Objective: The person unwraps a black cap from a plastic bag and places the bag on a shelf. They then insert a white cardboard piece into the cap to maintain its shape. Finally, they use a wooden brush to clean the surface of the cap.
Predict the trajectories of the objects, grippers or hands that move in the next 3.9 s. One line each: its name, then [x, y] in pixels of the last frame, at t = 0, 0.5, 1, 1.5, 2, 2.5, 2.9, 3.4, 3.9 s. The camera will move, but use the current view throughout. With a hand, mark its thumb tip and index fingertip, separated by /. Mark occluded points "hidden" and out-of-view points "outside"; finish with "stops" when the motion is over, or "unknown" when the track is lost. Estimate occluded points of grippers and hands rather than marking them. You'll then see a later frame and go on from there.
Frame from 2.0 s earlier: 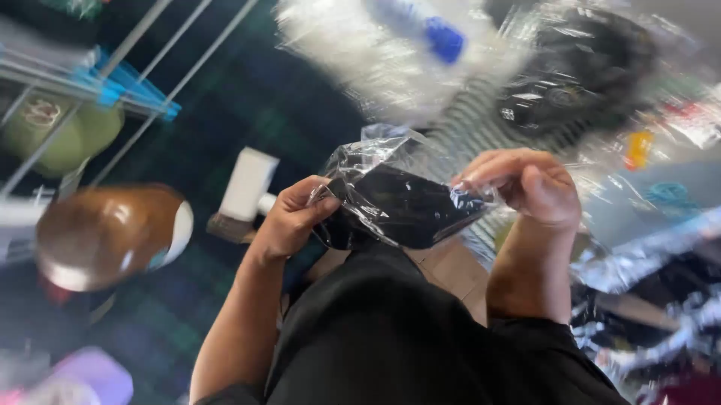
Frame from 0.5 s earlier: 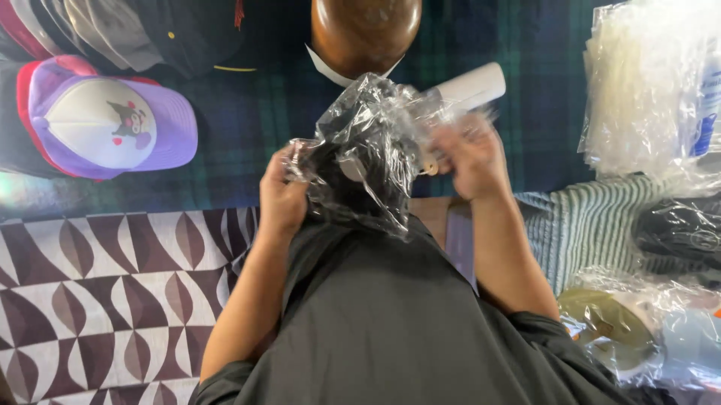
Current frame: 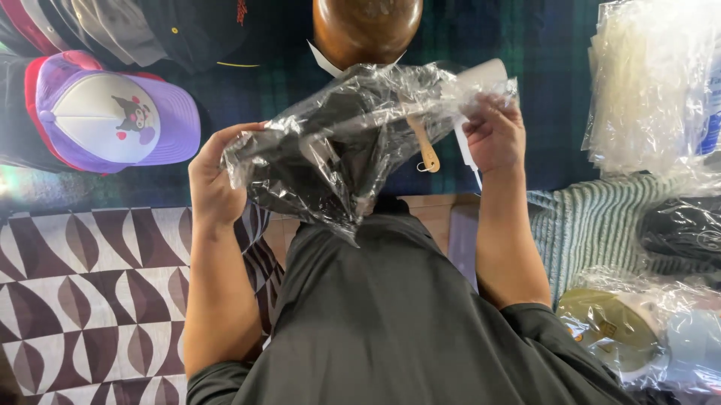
black Gucci cap: [310, 158] [337, 165] [331, 173] [299, 153] [302, 158] [292, 157] [298, 161] [293, 166] [294, 167]
clear plastic bag: [355, 129] [366, 149] [360, 151] [349, 140] [349, 143] [340, 148] [351, 158] stops
left hand: [249, 143]/[257, 128] [314, 218]/[347, 212] [285, 183]/[273, 186] [254, 152]/[252, 149] [258, 152]/[252, 151] [247, 149]/[242, 147] [259, 148]/[252, 146] [252, 152]/[245, 148] [260, 152]/[254, 150]
right hand: [481, 103]/[495, 105] [464, 103]/[451, 96] [412, 141]/[447, 104] [451, 165]/[465, 152] [413, 161]/[420, 163] [447, 168]/[462, 171] [451, 136]/[434, 163] [444, 141]/[446, 151] [460, 142]/[461, 153]

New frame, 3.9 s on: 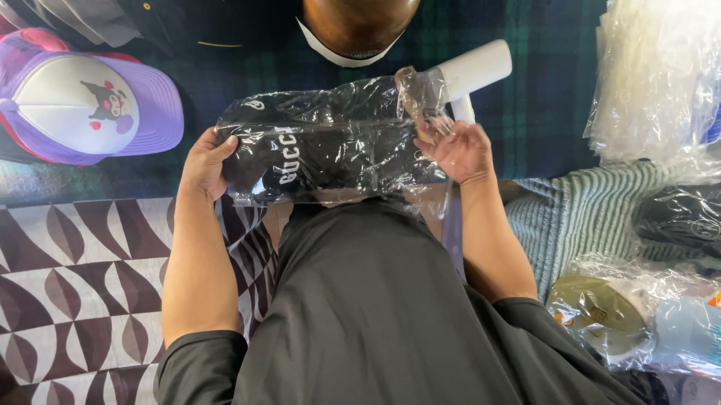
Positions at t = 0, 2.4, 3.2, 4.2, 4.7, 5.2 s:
black Gucci cap: [282, 152] [348, 129] stops
clear plastic bag: [340, 141] [369, 107] [372, 124] outside outside outside
right hand: [458, 126]/[458, 139] [474, 154]/[480, 139] [477, 176]/[517, 107] outside outside outside

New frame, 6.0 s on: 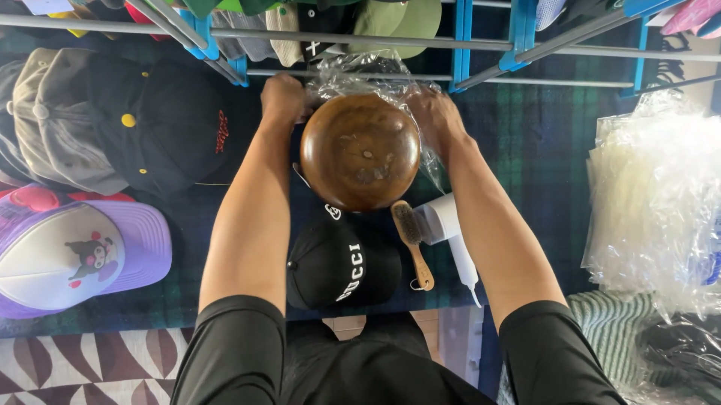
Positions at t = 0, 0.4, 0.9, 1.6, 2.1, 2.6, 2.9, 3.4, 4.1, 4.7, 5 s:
black Gucci cap: [344, 262] [344, 262] [344, 262] [344, 262] [344, 262] [344, 262] [344, 262] [344, 262] [331, 264] [347, 306] [337, 316]
clear plastic bag: [372, 79] [378, 79] [386, 76] [359, 76] [357, 79] [352, 81] [352, 85] [348, 81] [329, 95] hidden hidden
left hand: [302, 104]/[295, 97] [326, 110]/[334, 39] [326, 98]/[324, 89] [296, 87]/[311, 64] [318, 113]/[322, 89] [315, 91]/[311, 86] [308, 85]/[293, 70] [306, 75]/[290, 69] [290, 272]/[272, 256] [330, 380]/[321, 326] [313, 361]/[307, 332]
right hand: [408, 108]/[408, 115] [402, 113]/[396, 98] [429, 171]/[451, 102] [402, 112]/[410, 114] [386, 124]/[395, 94] [390, 114]/[394, 90] [390, 92]/[403, 77] [391, 82]/[400, 75] [366, 268]/[385, 243] [362, 378]/[373, 380] outside/[323, 395]

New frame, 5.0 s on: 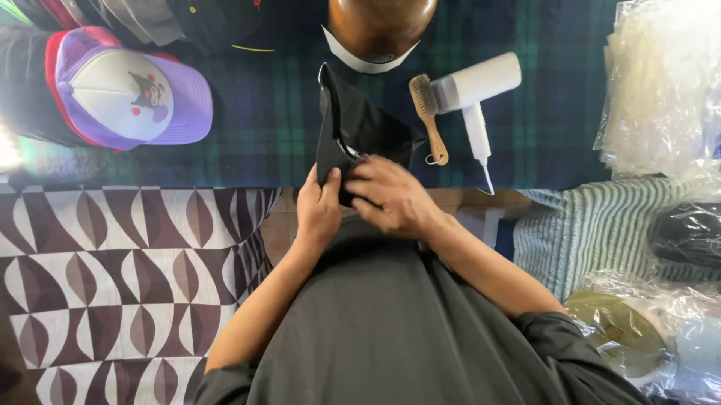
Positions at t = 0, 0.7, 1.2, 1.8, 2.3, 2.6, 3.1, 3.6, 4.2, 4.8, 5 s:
black Gucci cap: [355, 133] [359, 160] [353, 153] [360, 143] [355, 141] [376, 142] [347, 134] [358, 113] [390, 125] outside outside
left hand: [335, 166]/[329, 149] [338, 177]/[340, 164] [302, 163]/[303, 160] [302, 155]/[303, 154] [300, 144]/[303, 137] [304, 173]/[315, 166] [300, 129]/[290, 116] [336, 99]/[315, 106] [330, 181]/[322, 161] outside outside
right hand: [349, 197]/[344, 183] [360, 174]/[359, 168] [438, 123]/[435, 124] [403, 124]/[428, 95] [389, 129]/[418, 89] [444, 113]/[451, 103] [410, 117]/[432, 72] [411, 101]/[426, 85] [424, 129]/[424, 117] [432, 15]/outside outside

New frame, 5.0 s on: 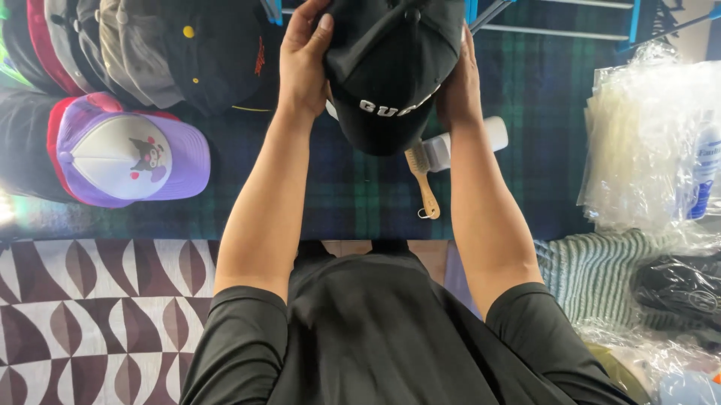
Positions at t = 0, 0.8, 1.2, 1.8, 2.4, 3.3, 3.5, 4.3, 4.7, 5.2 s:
black Gucci cap: [392, 68] [385, 78] [382, 74] [280, 169] [287, 181] [286, 160] stops
white curved cardboard insert: [331, 110] [331, 110] [341, 116] [359, 124] [363, 130] [382, 190] [383, 167] [371, 131] [367, 141] [360, 144]
left hand: [326, 17]/outside [322, 34]/[324, 17] [320, 34]/[322, 28] [213, 146]/[211, 135] [230, 159]/[227, 157] [363, 196]/[358, 191] [353, 187]/[352, 186] [336, 174]/[333, 173] [333, 182]/[330, 180] [332, 183]/[327, 177]
right hand: [453, 37]/[449, 16] [440, 53]/[439, 43] [438, 64]/[431, 59] [389, 135]/[386, 124] [387, 139]/[385, 132] [387, 157]/[389, 159] outside unknown

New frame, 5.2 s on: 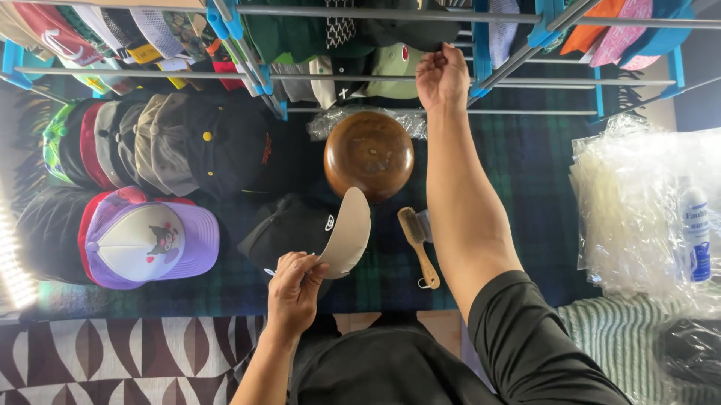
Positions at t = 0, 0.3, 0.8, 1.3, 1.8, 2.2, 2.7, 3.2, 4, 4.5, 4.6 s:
white curved cardboard insert: [348, 235] [352, 234] [309, 252] [298, 270] [384, 362] [377, 327] [382, 330] [378, 333] [407, 284] [386, 254] [379, 254]
black cap with colorful embroidery: [411, 25] [436, 60] [432, 200] [374, 290] [374, 291] [375, 269] [370, 269] [379, 261] [396, 246] [386, 253] [383, 254]
left hand: [325, 269]/[320, 262] [328, 263]/[326, 263] [294, 268]/[297, 275] [289, 295]/[286, 300] [366, 360]/[369, 356] [356, 323]/[357, 323] [365, 328]/[365, 332] [366, 329]/[365, 336] [391, 309]/[390, 295] [357, 260]/[365, 256] [349, 261]/[360, 249]
right hand: [442, 45]/[445, 50] [460, 86]/[458, 86] [483, 248]/[490, 254] [380, 338]/[382, 338] [391, 292]/[382, 287] [406, 224]/[408, 224] [383, 242]/[380, 239] [363, 238]/[363, 227] [441, 283]/[440, 259] [413, 266]/[411, 257] [402, 263]/[397, 253]

